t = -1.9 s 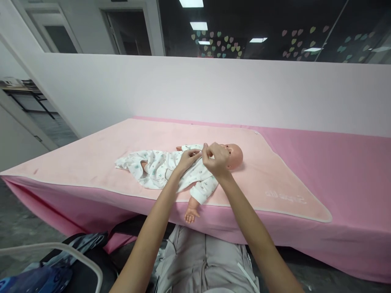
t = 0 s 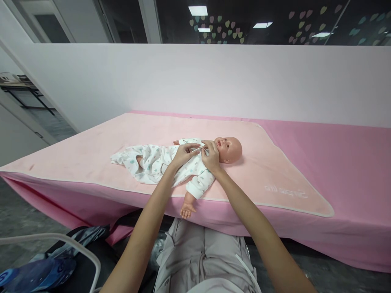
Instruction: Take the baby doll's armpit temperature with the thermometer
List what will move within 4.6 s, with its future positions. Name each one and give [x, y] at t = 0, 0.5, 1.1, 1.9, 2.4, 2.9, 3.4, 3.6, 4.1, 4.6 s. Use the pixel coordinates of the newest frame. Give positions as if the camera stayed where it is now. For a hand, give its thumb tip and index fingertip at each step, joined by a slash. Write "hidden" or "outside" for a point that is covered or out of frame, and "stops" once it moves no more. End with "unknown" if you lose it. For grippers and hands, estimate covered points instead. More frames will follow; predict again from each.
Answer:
left hand: [201, 151]/[201, 146] [199, 151]/[200, 143] [199, 151]/[199, 148] [189, 151]/[195, 148] [187, 157]/[189, 156] [185, 154]/[187, 154] [186, 155]/[188, 155] [186, 155]/[189, 156] [187, 160]/[188, 153] [187, 159]/[189, 151]
right hand: [205, 149]/[200, 142] [205, 150]/[199, 146] [203, 152]/[198, 148] [200, 151]/[195, 147] [195, 157]/[192, 158] [193, 159]/[191, 159] [191, 155]/[190, 155] stops

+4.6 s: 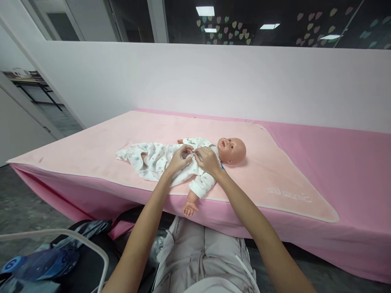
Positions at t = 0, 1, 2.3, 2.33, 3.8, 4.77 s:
glass thermometer with blue end: [223, 168] [223, 168] [223, 168] [223, 168] [223, 168] [229, 175]
left hand: [191, 158]/[194, 150] [192, 157]/[191, 150] [180, 165]/[184, 162] [179, 165]/[184, 163] [178, 161]/[181, 160] [205, 144]/[207, 144]
right hand: [195, 154]/[194, 155] [193, 157]/[193, 155] [185, 160]/[186, 161] [185, 160]/[186, 161] [187, 159]/[187, 160] [238, 176]/[236, 179]

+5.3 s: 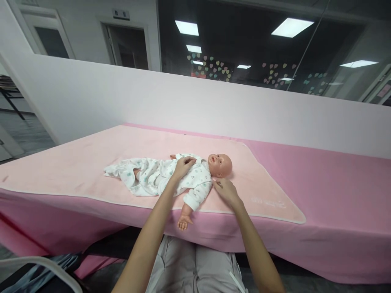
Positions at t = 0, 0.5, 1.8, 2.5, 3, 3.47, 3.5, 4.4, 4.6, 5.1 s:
glass thermometer with blue end: [217, 182] hidden hidden [200, 190] [227, 167] [228, 173] [226, 175] hidden hidden [217, 182]
right hand: [211, 179]/[213, 186] [215, 166]/[212, 163] [216, 168]/[212, 164] [205, 181]/[203, 192] [219, 163]/[213, 171] [218, 171]/[218, 181] [220, 170]/[219, 180] [197, 163]/[193, 157] [198, 166]/[194, 160] [199, 165]/[194, 161]

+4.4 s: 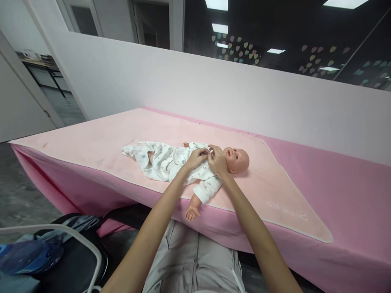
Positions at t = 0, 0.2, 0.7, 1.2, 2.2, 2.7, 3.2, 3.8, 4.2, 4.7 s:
left hand: [209, 157]/[211, 157] [210, 156]/[210, 157] [211, 155]/[212, 155] [210, 154]/[211, 155] [211, 154]/[212, 154] [211, 154]/[212, 154] [210, 154]/[211, 155] [211, 153]/[211, 154] [207, 148]/[207, 151] [206, 149]/[207, 150]

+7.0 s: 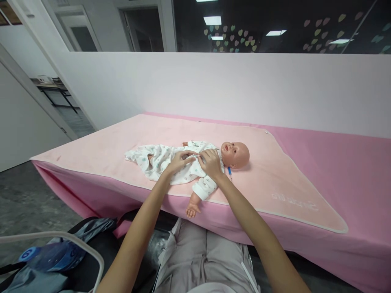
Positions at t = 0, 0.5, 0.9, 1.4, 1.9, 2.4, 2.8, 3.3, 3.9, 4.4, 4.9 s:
left hand: [196, 158]/[198, 154] [197, 158]/[198, 157] [197, 158]/[198, 156] [196, 158]/[197, 152] [184, 162]/[186, 162] [182, 157]/[184, 159] [186, 165]/[186, 160] [185, 161]/[186, 160] [184, 160]/[185, 158] [181, 158]/[184, 156] [189, 147]/[190, 145]

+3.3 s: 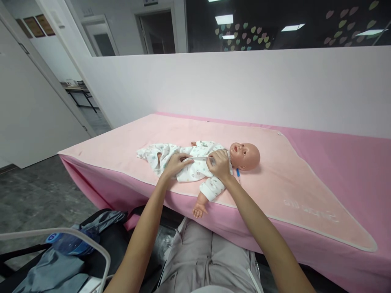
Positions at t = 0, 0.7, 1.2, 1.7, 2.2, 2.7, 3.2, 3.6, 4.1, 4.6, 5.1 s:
left hand: [193, 160]/[194, 159] [192, 159]/[193, 157] [189, 157]/[193, 156] [197, 146]/[198, 145] [211, 142]/[212, 146] [209, 142]/[210, 147] [210, 142]/[211, 140] [208, 144]/[209, 143] [209, 147]/[208, 147] stops

